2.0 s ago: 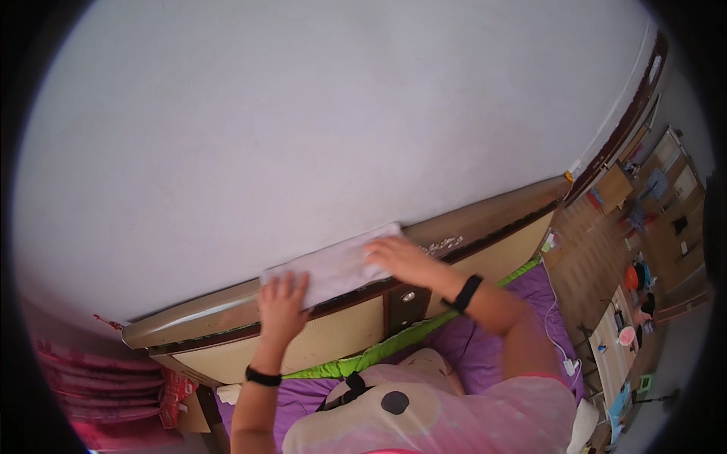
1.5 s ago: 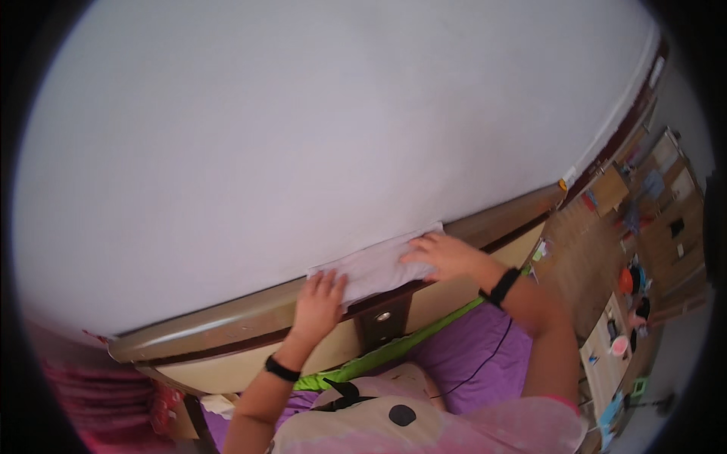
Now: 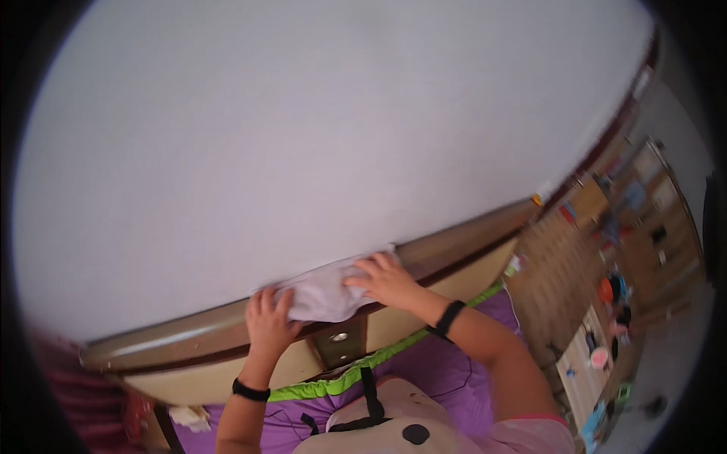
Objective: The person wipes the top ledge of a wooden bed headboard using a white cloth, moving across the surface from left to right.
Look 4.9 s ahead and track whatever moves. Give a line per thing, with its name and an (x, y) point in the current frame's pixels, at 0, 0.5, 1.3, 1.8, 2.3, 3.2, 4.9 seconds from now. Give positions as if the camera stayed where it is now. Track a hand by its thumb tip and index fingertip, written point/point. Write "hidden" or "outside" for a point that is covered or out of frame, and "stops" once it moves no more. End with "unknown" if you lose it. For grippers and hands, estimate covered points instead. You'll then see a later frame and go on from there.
white cloth: (325, 292) (379, 272) (485, 239) (454, 246) (344, 283) (488, 232) (408, 254)
left hand: (297, 320)/(288, 292) (346, 310)/(347, 274) (469, 253)/(474, 235) (424, 266)/(429, 244) (300, 312)/(301, 282) (468, 248)/(474, 229) (367, 284)/(377, 255)
right hand: (366, 294)/(349, 281) (411, 274)/(405, 263) (504, 241)/(501, 228) (477, 252)/(472, 237) (379, 284)/(372, 269) (503, 242)/(505, 227) (432, 253)/(426, 244)

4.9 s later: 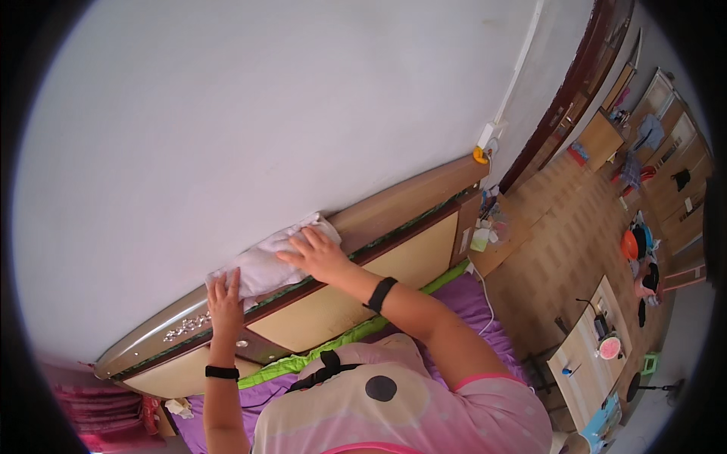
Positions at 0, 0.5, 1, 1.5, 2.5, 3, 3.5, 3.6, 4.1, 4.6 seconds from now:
white cloth: (268, 263) (403, 200) (362, 233) (304, 296) (429, 231) (321, 290) (233, 333) (234, 333) (328, 284) (397, 248)
left hand: (238, 297)/(235, 270) (372, 230)/(379, 203) (329, 265)/(339, 245) (276, 320)/(280, 304) (404, 256)/(412, 245) (291, 314)/(293, 304) (214, 347)/(213, 335) (217, 348)/(215, 336) (303, 304)/(304, 294) (374, 271)/(373, 266)
right hand: (295, 259)/(277, 252) (435, 195)/(423, 185) (394, 230)/(383, 221) (337, 294)/(323, 286) (452, 216)/(449, 206) (358, 288)/(339, 274) (267, 326)/(250, 327) (267, 325)/(251, 325) (365, 271)/(352, 269) (430, 239)/(414, 232)

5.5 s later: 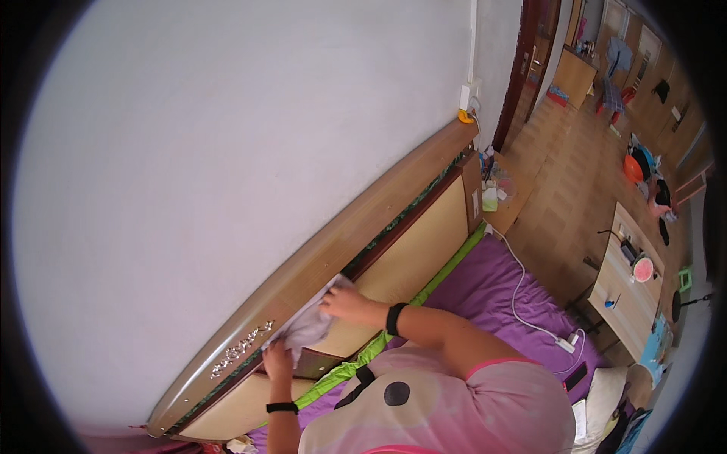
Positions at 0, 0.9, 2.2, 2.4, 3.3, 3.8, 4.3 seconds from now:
white cloth: (308, 325) (434, 205) (280, 288) (284, 282) (414, 174) (268, 299) (234, 336)
left hand: (289, 350)/(283, 336) (404, 236)/(410, 220) (255, 323)/(249, 302) (277, 314)/(265, 290) (399, 211)/(392, 181) (255, 331)/(243, 310) (229, 367)/(213, 346)
right hand: (331, 308)/(328, 306) (453, 186)/(446, 182) (312, 279)/(294, 271) (312, 270)/(297, 264) (441, 171)/(426, 154) (308, 279)/(290, 286) (261, 318)/(246, 326)

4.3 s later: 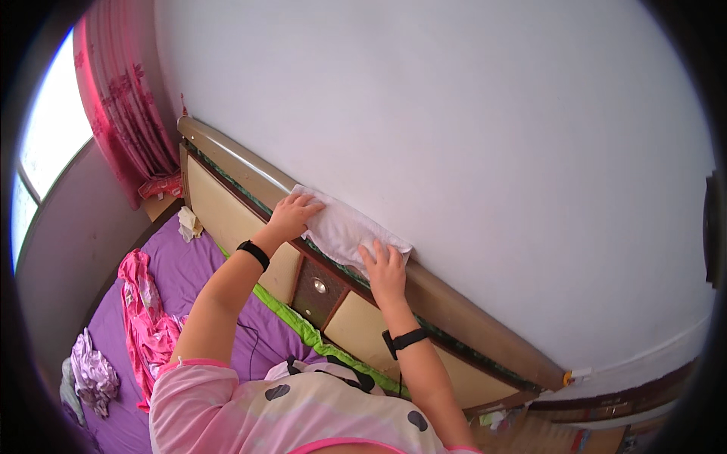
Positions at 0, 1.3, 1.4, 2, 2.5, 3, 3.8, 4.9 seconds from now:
white cloth: (344, 232) (501, 339) (481, 324) (395, 266) (433, 345) (474, 371) (329, 277) (463, 356)
left hand: (302, 225)/(322, 206) (468, 335)/(487, 320) (445, 318)/(465, 302) (350, 247)/(367, 231) (393, 329)/(411, 320) (448, 362)/(456, 356) (302, 260)/(313, 254) (435, 345)/(435, 342)
right hand: (375, 260)/(363, 246) (509, 361)/(517, 342) (492, 348)/(499, 329) (416, 288)/(420, 272) (449, 364)/(449, 354) (491, 387)/(492, 375) (357, 303)/(352, 289) (490, 377)/(484, 365)

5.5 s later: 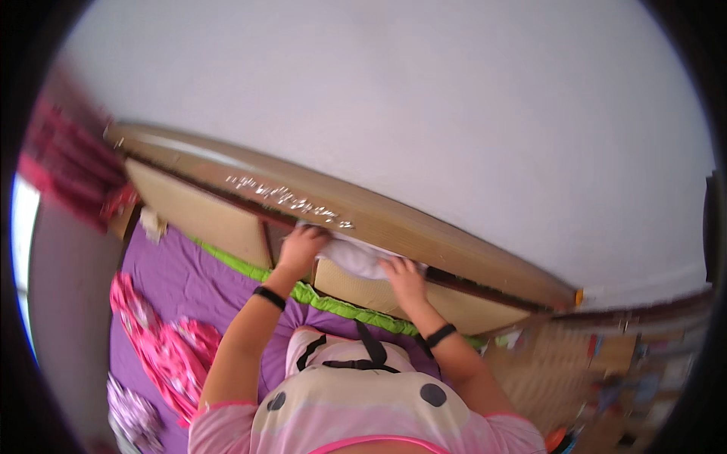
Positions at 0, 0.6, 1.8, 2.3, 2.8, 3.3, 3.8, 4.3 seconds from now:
white cloth: (357, 255) (378, 265) (406, 231) (412, 227) (258, 174) (335, 202) (305, 192) (233, 167)
left hand: (318, 248)/(330, 239) (338, 256)/(351, 247) (354, 218)/(372, 200) (365, 220)/(377, 200) (215, 166)/(227, 149) (283, 203)/(298, 176) (259, 184)/(270, 170) (198, 162)/(207, 147)
right hand: (392, 275)/(383, 263) (406, 279)/(406, 270) (434, 247)/(425, 234) (441, 260)/(439, 231) (297, 200)/(280, 179) (386, 243)/(372, 214) (356, 233)/(342, 204) (279, 195)/(253, 176)

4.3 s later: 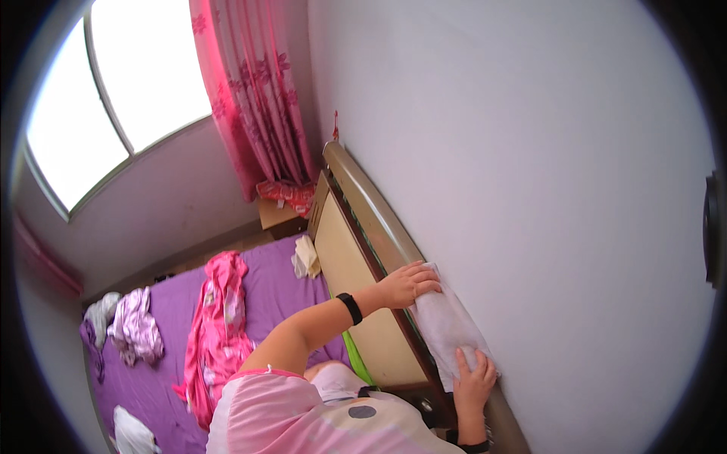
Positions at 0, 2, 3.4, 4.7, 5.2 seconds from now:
white cloth: (448, 328) (356, 196) (425, 299) (391, 337) (471, 404)
left hand: (420, 291)/(438, 288) (335, 178)/(353, 163) (395, 283)/(418, 262) (393, 317)/(399, 305) (436, 373)/(461, 373)
right hand: (460, 375)/(459, 352) (436, 349)/(454, 332) (443, 379)/(456, 364) (395, 354)/(404, 341) (464, 437)/(470, 427)

